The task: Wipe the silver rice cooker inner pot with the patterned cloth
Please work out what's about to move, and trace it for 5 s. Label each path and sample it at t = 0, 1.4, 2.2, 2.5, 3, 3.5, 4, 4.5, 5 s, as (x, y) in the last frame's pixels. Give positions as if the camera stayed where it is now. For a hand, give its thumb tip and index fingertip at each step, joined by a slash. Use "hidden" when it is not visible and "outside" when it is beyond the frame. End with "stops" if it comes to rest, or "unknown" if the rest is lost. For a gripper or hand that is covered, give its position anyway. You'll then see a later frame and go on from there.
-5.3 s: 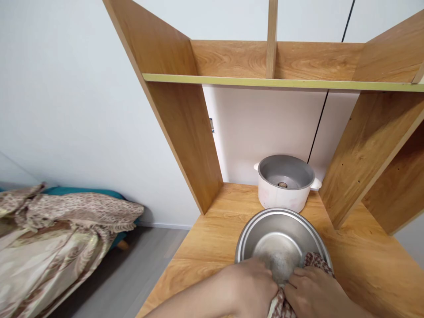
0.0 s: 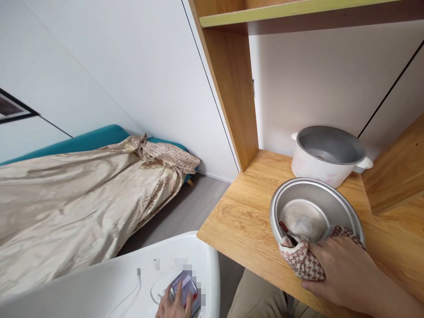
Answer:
left hand: (185, 292)/(180, 282) (187, 294)/(185, 283) (188, 294)/(185, 283) (191, 292)/(189, 281) (187, 298)/(187, 287) (185, 301)/(174, 294) (189, 303)/(176, 293) (192, 303)/(176, 294) (191, 306)/(175, 293)
right hand: (304, 280)/(308, 258) (307, 276)/(311, 263) (309, 275)/(312, 265) (307, 274)/(311, 265) (308, 274)/(313, 266) (309, 274)/(313, 266) (308, 276)/(313, 265) (307, 275)/(312, 264) (307, 277)/(311, 262)

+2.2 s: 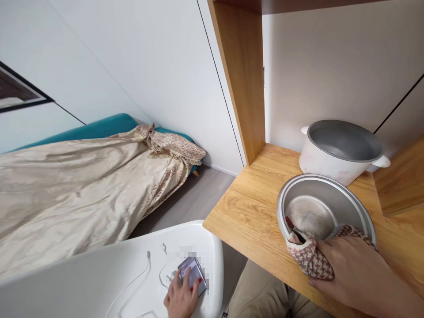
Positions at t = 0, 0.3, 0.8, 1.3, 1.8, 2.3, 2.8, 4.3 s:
left hand: (193, 278)/(190, 267) (196, 276)/(194, 265) (192, 282)/(193, 272) (190, 284)/(180, 276) (194, 286)/(182, 276) (197, 286)/(182, 276) (196, 289)/(181, 276) unknown

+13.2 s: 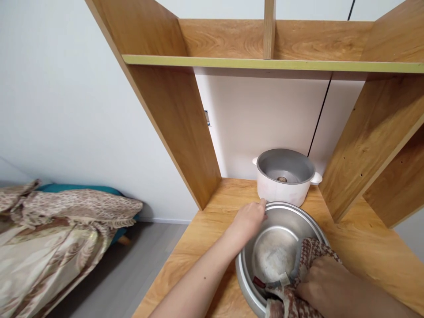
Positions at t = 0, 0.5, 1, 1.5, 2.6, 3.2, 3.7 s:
brown and white patterned cloth: (300, 279) (298, 279) (291, 284) (298, 280) (298, 282) (302, 276) (298, 286)

